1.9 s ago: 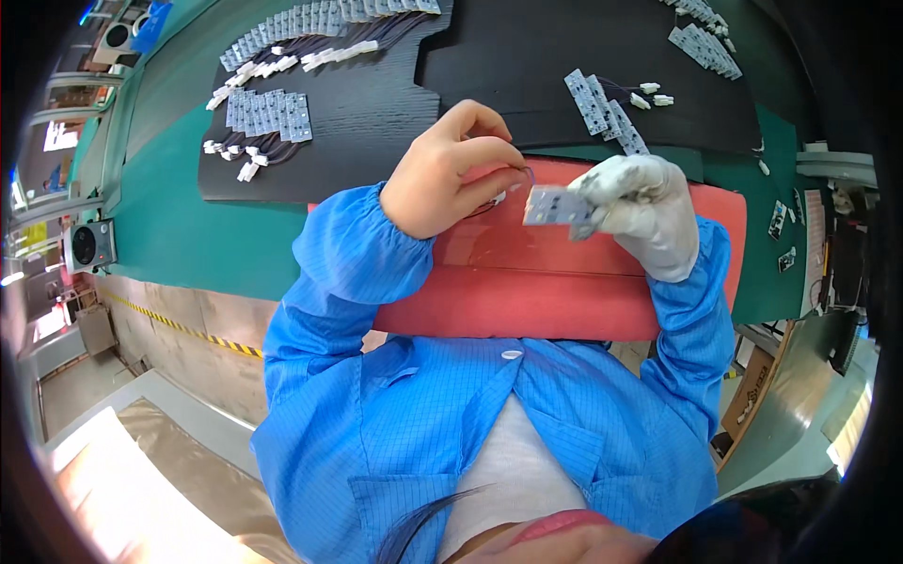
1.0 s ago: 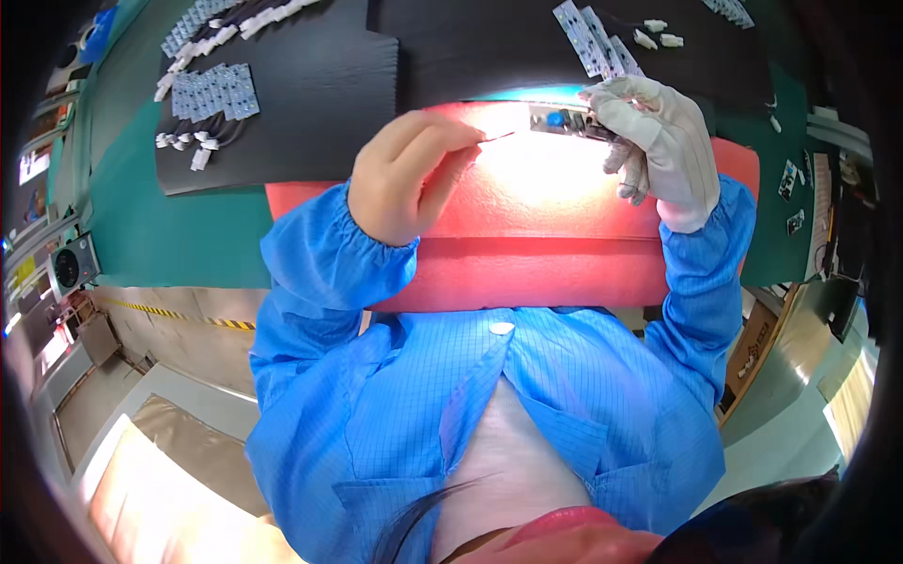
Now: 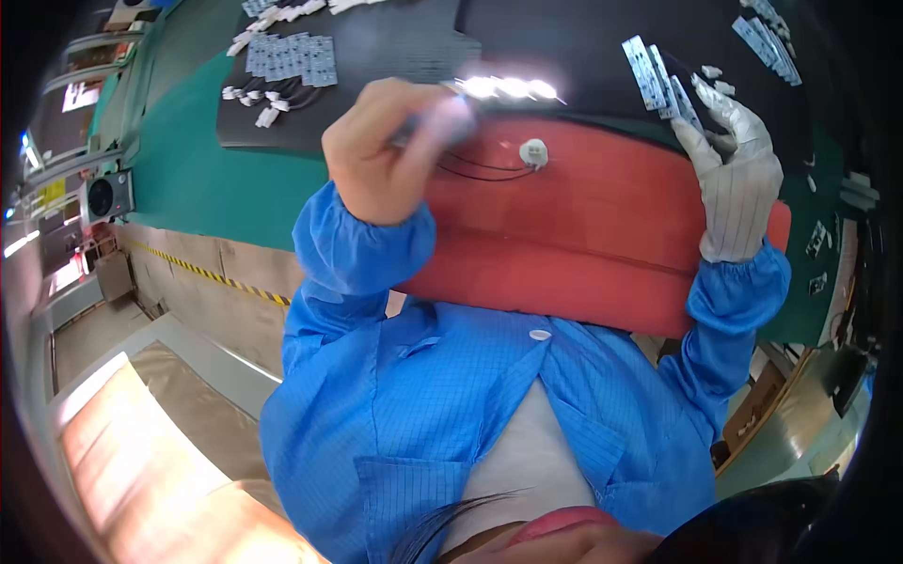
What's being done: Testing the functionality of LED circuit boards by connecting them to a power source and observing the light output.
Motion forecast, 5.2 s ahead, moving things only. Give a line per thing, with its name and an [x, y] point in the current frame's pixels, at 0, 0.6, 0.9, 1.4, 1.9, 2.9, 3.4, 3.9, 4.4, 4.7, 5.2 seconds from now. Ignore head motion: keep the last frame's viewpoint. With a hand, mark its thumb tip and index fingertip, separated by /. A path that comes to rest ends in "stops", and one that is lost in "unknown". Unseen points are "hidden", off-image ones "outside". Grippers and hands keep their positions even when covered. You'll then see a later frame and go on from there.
LED circuit board with wire and plug: [505, 89] [335, 70] stops
LED circuit board with wire and plug: [686, 106] [746, 137] [638, 193] [632, 164] [615, 147] [390, 68] [344, 73] stops
LED circuit board with wire and plug: [663, 82] [663, 82] [663, 82] [663, 82] [663, 82] [663, 82] [666, 91] [707, 101] [635, 147] [638, 150] [624, 150]
left hand: [440, 117]/[441, 107] [494, 108]/[505, 86] [578, 164]/[597, 145] [522, 146]/[544, 132] [530, 161]/[541, 145] [367, 105]/[366, 89] [463, 88]/[461, 75] [511, 91]/[522, 72] [545, 141]/[556, 127] [531, 142]/[537, 130] [539, 152]/[541, 137]
right hand: [689, 125]/[703, 92] [753, 150]/[745, 104] [680, 213]/[661, 160] [646, 199]/[661, 143] [652, 143]/[637, 136] [672, 116]/[690, 83] [674, 110]/[684, 77] [729, 128]/[732, 97] [661, 184]/[644, 137] [645, 182]/[654, 126] [646, 188]/[655, 132]

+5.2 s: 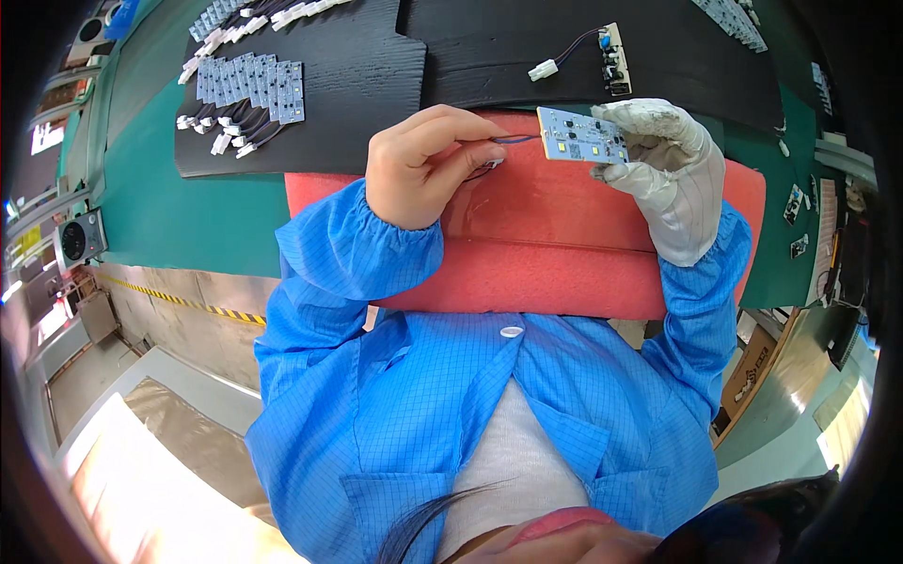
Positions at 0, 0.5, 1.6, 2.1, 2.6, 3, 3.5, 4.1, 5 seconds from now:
LED circuit board with wire and plug: [583, 137] [578, 123] [413, 87] [299, 96] stops
LED circuit board with wire and plug: [614, 59] [614, 59] [614, 59] [597, 74] [595, 119] [590, 145] [576, 146] [579, 117] [321, 90]
left hand: [493, 149]/[494, 134] [491, 157]/[491, 139] [366, 127]/[372, 114] [452, 127]/[441, 104] [494, 133]/[508, 116] [476, 147]/[486, 131] [487, 162]/[494, 146] [493, 156]/[493, 138] [340, 122]/[274, 89]
right hand: [609, 174]/[614, 116] [623, 125]/[606, 112] [653, 92]/[660, 60] [618, 105]/[620, 78] [629, 157]/[617, 116] [612, 179]/[625, 120] [617, 127]/[598, 124] [634, 117]/[612, 109] [645, 104]/[612, 104]

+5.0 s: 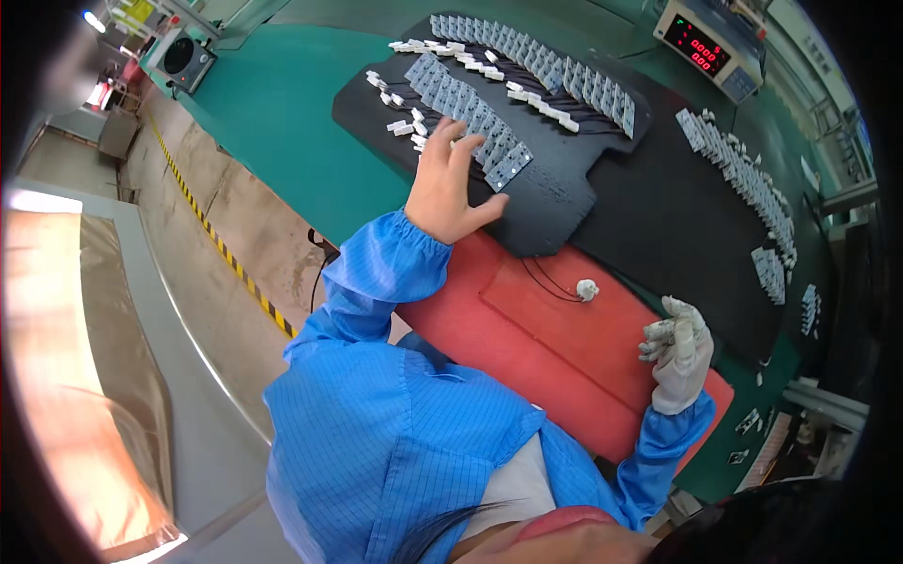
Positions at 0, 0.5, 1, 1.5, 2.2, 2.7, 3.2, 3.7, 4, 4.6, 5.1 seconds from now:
LED circuit board with wire and plug: [509, 166] [483, 124] [486, 122] stops
stack of wired LED boards: [810, 307] [810, 307] [810, 307] [810, 307] [812, 292] [836, 306] [737, 366] [679, 335] [654, 338] [649, 345] [661, 357]
LED circuit board with wire and plug: hidden hidden hidden hidden hidden hidden [735, 343] [687, 285] [649, 325] [644, 339] [655, 307]
left hand: [500, 197]/[485, 137] [480, 140]/[457, 79] [467, 131]/[445, 73] [447, 103]/[446, 72] [445, 309]/[419, 261] [447, 302]/[437, 263] [597, 284]/[634, 258] [608, 284]/[613, 280] [593, 290]/[599, 275] [586, 295]/[592, 283] [590, 296]/[596, 285]
right hand: [688, 310]/[665, 301] [689, 318]/[666, 305] outside outside [800, 277]/[810, 295] [824, 299]/[817, 293] [766, 357]/[712, 296] [720, 306]/[661, 297] [651, 352]/[649, 318] [630, 377]/[654, 323] [675, 320]/[651, 307]

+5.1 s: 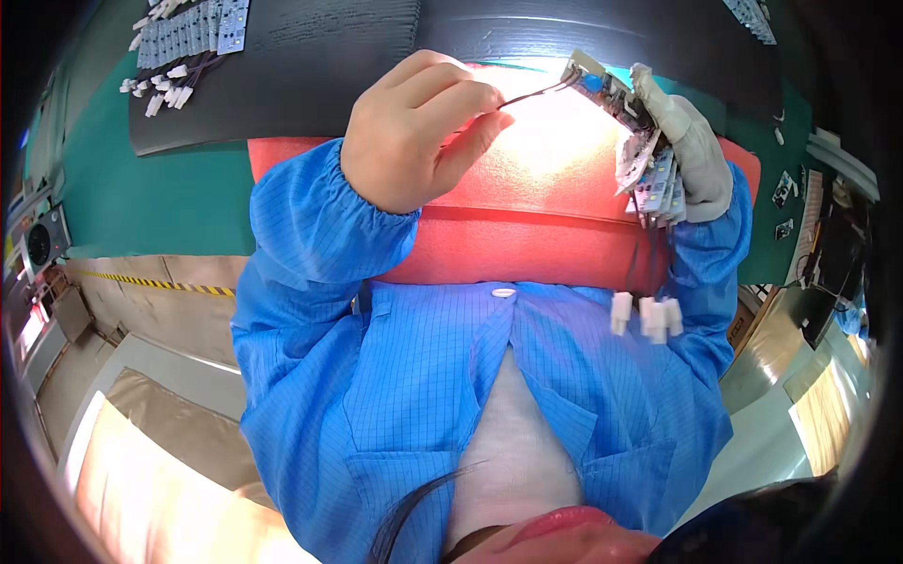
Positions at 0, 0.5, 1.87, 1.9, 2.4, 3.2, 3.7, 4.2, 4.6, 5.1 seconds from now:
stack of wired LED boards: [655, 186] [656, 173] [651, 174] [651, 175] [661, 202] [648, 194] [614, 175] [631, 188] [649, 216] [667, 184]
LED circuit board with wire and plug: [607, 92] [609, 87] [247, 43] stops
LED circuit board with wire and plug: hidden hidden [627, 93] [628, 93] [637, 131] [630, 129] [611, 61] [633, 105] [625, 157] [615, 90]
left hand: [498, 118]/[494, 102] [498, 118]/[494, 102] [503, 128]/[514, 105] [507, 125]/[518, 102] [498, 107]/[487, 91] [485, 104]/[472, 93] [473, 64]/[479, 68] [499, 103]/[496, 80] [483, 119]/[490, 104] [494, 121]/[500, 97]
right hand: [649, 97]/[603, 86] [637, 91]/[605, 78] [683, 98]/[606, 70] [684, 100]/[609, 69] [640, 169]/[641, 97] [629, 171]/[638, 91] [622, 101]/[596, 82] [639, 141]/[631, 84] [652, 172]/[651, 117] [640, 136]/[651, 77]

